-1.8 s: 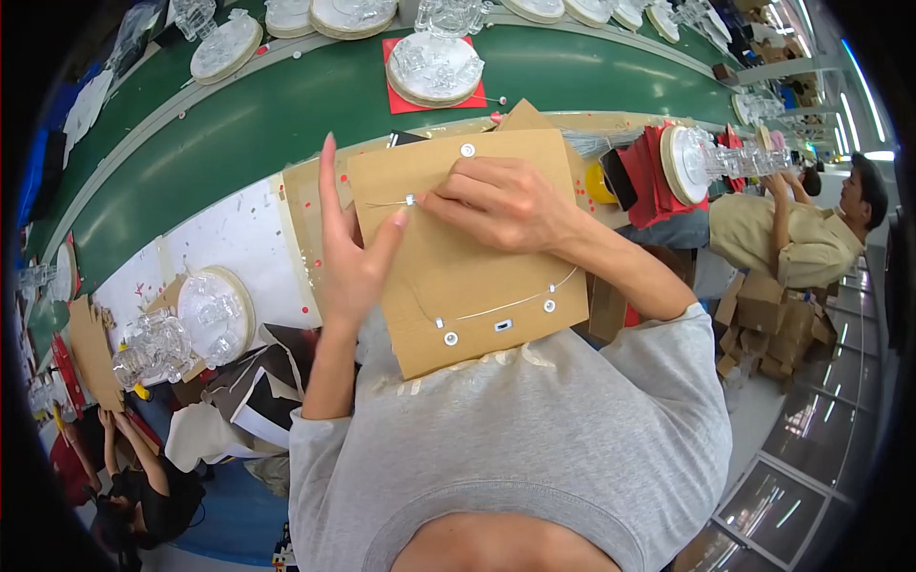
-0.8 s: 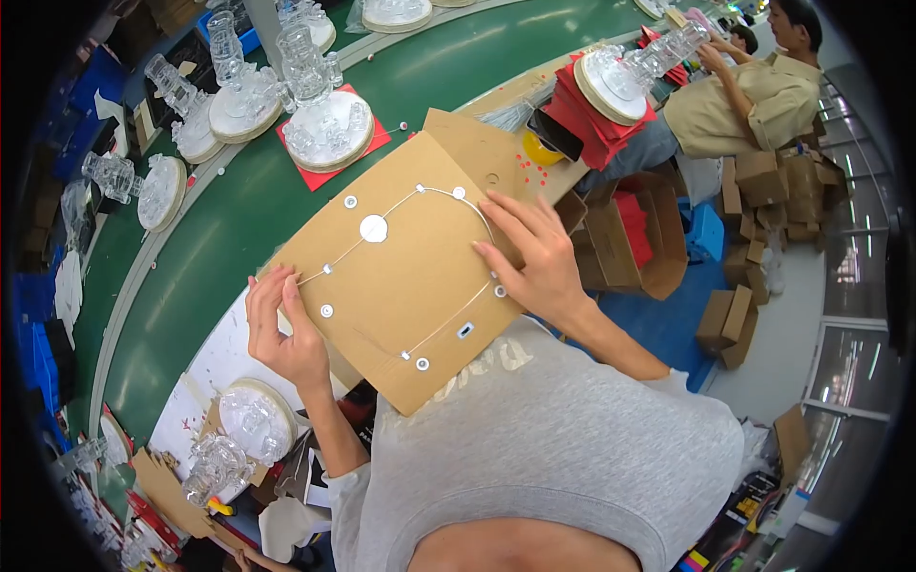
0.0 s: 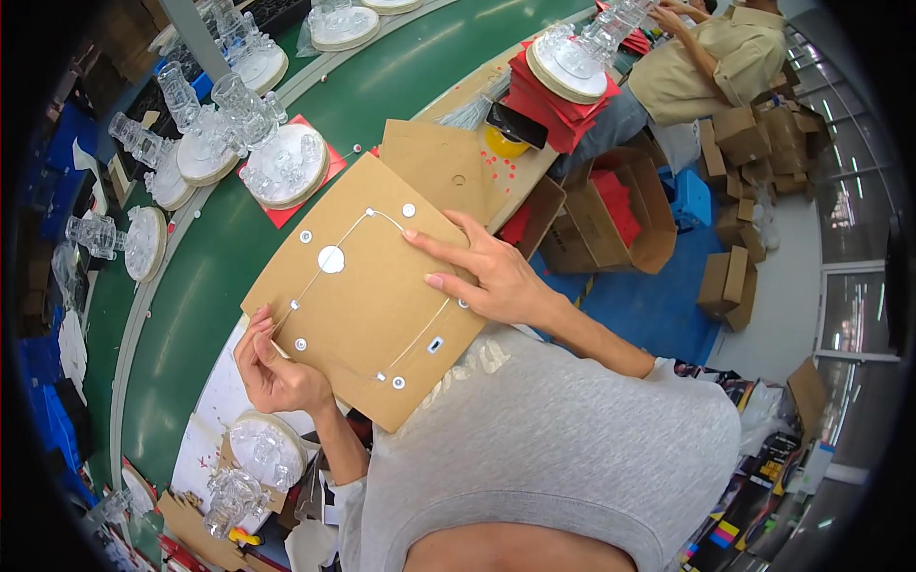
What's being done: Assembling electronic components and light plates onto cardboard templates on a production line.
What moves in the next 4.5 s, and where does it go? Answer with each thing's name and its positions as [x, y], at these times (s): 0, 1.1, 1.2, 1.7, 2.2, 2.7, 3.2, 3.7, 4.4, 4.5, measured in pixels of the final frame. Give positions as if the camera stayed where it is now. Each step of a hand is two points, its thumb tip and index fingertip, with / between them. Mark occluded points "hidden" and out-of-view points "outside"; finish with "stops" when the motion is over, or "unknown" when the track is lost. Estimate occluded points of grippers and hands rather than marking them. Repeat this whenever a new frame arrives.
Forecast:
cardboard template with red reverse: [365, 293] [369, 280] [371, 278] [329, 277] [389, 303] [389, 301] [399, 303] stops
thin silver tie wire: [398, 226] [445, 245] [432, 233] [382, 299] [447, 336] [444, 336] [447, 339] [456, 342] stops
left hand: [254, 334]/[267, 325] [283, 307]/[284, 310] [290, 327]/[289, 327] [303, 312]/[253, 302] [343, 325]/[298, 304] [295, 293]/[296, 299] [306, 312]/[304, 310] [322, 303]/[306, 296] [324, 306]/[320, 303] [320, 303]/[318, 302]
right hand: [436, 283]/[412, 235] [342, 274]/[286, 250] [338, 290]/[287, 275] [326, 235]/[323, 184] [349, 235]/[324, 233] [348, 232]/[328, 233] [341, 228]/[325, 223] [349, 262]/[334, 266] [346, 280]/[337, 280] [345, 280]/[340, 279]

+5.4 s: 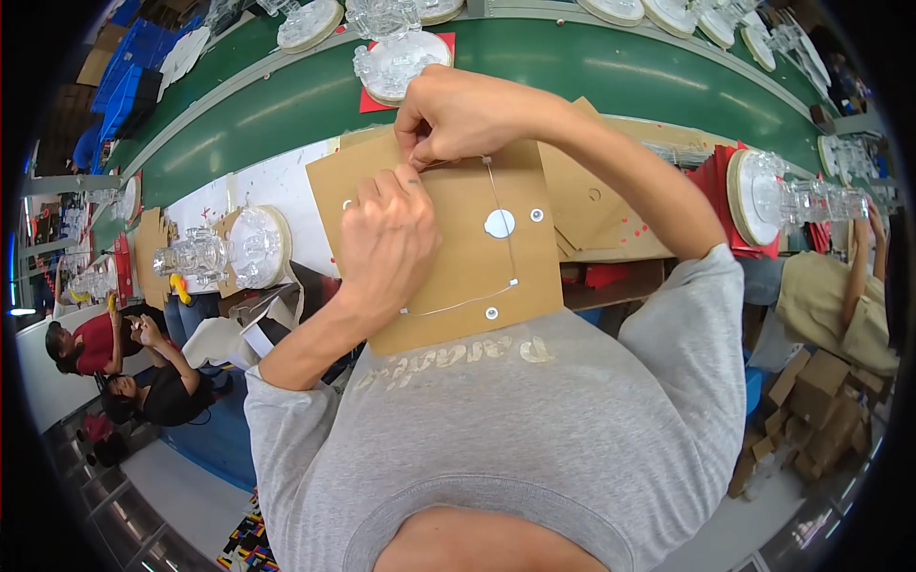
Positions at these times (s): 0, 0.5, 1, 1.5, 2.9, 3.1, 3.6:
cardboard template with red reverse: [444, 240] [452, 230] [455, 228] [444, 208] [542, 122] [539, 123] [527, 133]
thin silver tie wire: [461, 303] [480, 301] [482, 297] [474, 281] hidden hidden hidden
left hand: [403, 207]/[399, 196] [427, 196]/[418, 179] [429, 208]/[416, 175] [407, 206]/[398, 140] [509, 155]/[487, 121] [505, 157]/[482, 124] [478, 145]/[457, 98]
right hand: [421, 152]/[425, 151] [413, 150]/[421, 137] [429, 154]/[434, 146] [431, 147]/[456, 132] [542, 109]/[553, 127] [533, 105]/[548, 122] [518, 99]/[543, 104]

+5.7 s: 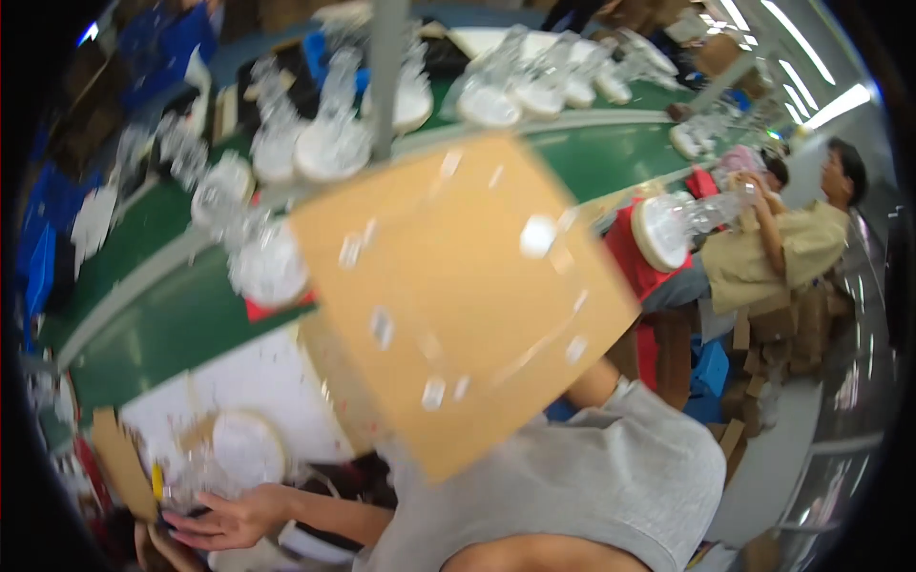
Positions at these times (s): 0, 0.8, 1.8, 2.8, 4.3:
cardboard template with red reverse: [461, 297] [414, 252] [379, 182] stops
clear ornamental lamp with round white base: [236, 458] [232, 437] [409, 382] [470, 329] [461, 307]
left hand: [185, 472]/[166, 508] [174, 460]/[166, 480] [189, 455]/[178, 413] [413, 441]/[377, 390] [370, 405]/[358, 390]
right hand: [441, 349]/[443, 317] [425, 202]/[423, 193] [467, 301]/[427, 300] [528, 267]/[507, 255] [502, 390]/[462, 369]

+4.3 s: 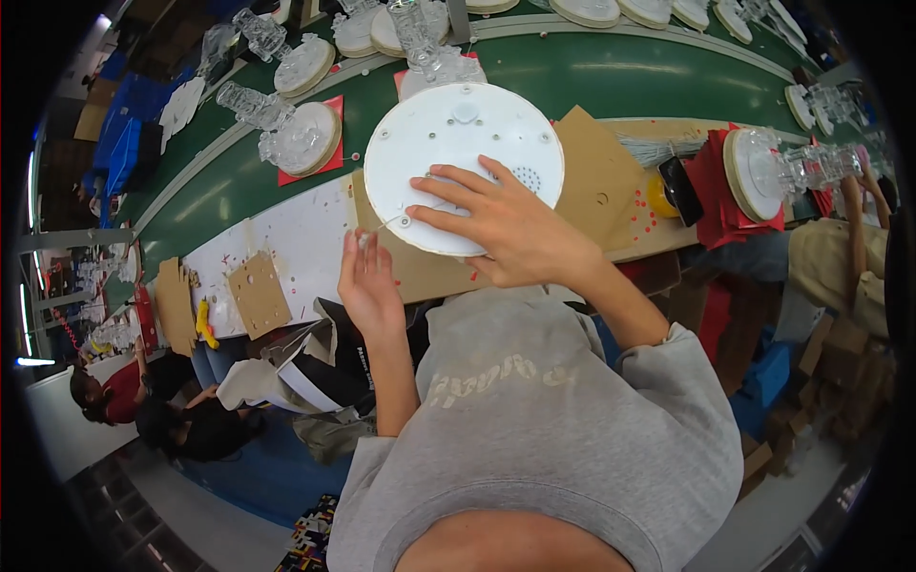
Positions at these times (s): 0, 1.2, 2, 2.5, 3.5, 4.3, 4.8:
clear ornamental lamp with round white base: [464, 169] [431, 156] [433, 153] [436, 157] hidden hidden hidden
cardboard template with red reverse: [598, 172] [579, 175] [584, 180] [610, 130] [465, 174] [451, 209] [453, 235]
left hand: [345, 249]/[343, 236] [345, 204]/[340, 196] [346, 200]/[345, 192] [348, 207]/[339, 197] [374, 236]/[361, 214] [381, 289]/[354, 256] [407, 327]/[366, 285]
right hand: [475, 257]/[412, 214] [547, 229]/[566, 201] [608, 211]/[614, 210] [656, 174]/[665, 159] [475, 94]/[458, 82] [441, 134]/[427, 109] [445, 161]/[410, 134]

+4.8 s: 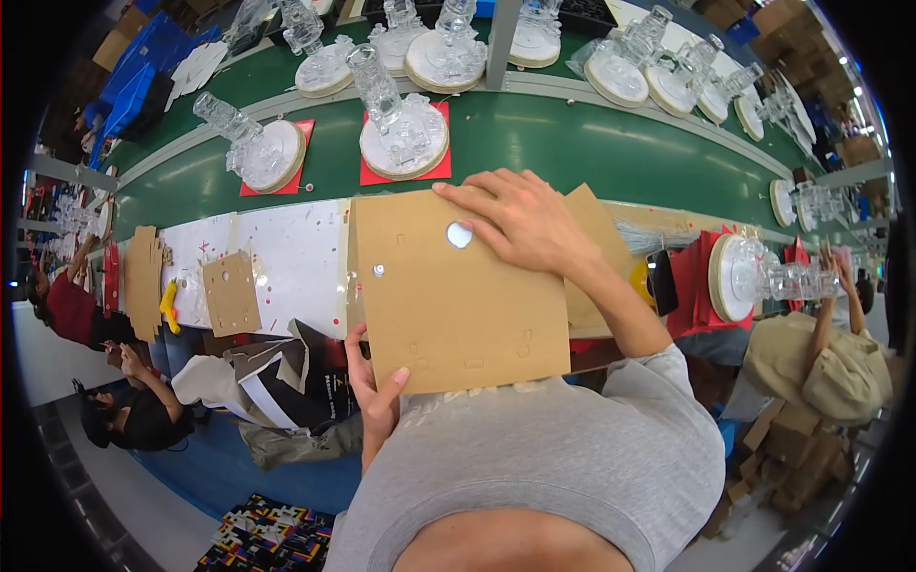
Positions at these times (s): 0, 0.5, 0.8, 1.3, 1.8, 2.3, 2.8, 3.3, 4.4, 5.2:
cardboard template with red reverse: [461, 293] [464, 289] [465, 290] [470, 281] [470, 286] [487, 271] [492, 265] [500, 261] [520, 252] [525, 250]
left hand: [397, 368]/[359, 318] [404, 273]/[386, 236] [404, 272]/[386, 239] [401, 265]/[357, 209] [447, 292]/[451, 221] [474, 283]/[483, 217] [496, 287]/[502, 215] unknown
right hand: [467, 223]/[441, 189] [468, 224]/[449, 185] [486, 209]/[497, 155] [502, 203]/[501, 177] [499, 237]/[504, 165] [516, 256]/[561, 173] [540, 284]/[562, 210] [540, 323]/[538, 284] [526, 320]/[527, 278] [515, 320]/[514, 269]

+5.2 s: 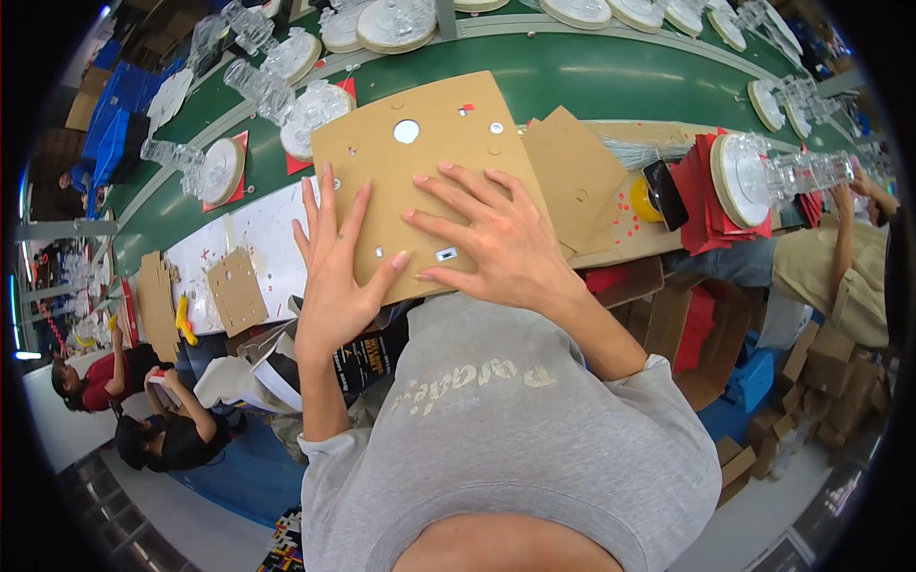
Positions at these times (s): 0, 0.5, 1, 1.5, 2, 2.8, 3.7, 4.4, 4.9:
cardboard template with red reverse: [426, 189] [430, 187] [437, 173] [428, 174] [438, 169] [425, 169] [427, 177] [424, 177] hidden
thin silver tie wire: hidden hidden hidden [607, 138] [495, 183] [490, 194] [531, 184] [492, 199] [489, 197]
left hand: [391, 251]/[368, 182] [412, 249]/[411, 188] [413, 254]/[407, 182] [442, 290]/[440, 203] [447, 268]/[474, 205] [436, 263]/[466, 204] [443, 268]/[472, 207] [444, 272]/[471, 212] unknown
right hand: [430, 271]/[411, 215] [509, 182]/[508, 143] [618, 136]/[615, 130] [604, 115]/[601, 111] [534, 185]/[510, 174] [524, 207]/[510, 189] [543, 210]/[507, 192] [538, 212]/[500, 190] [533, 202]/[498, 190]

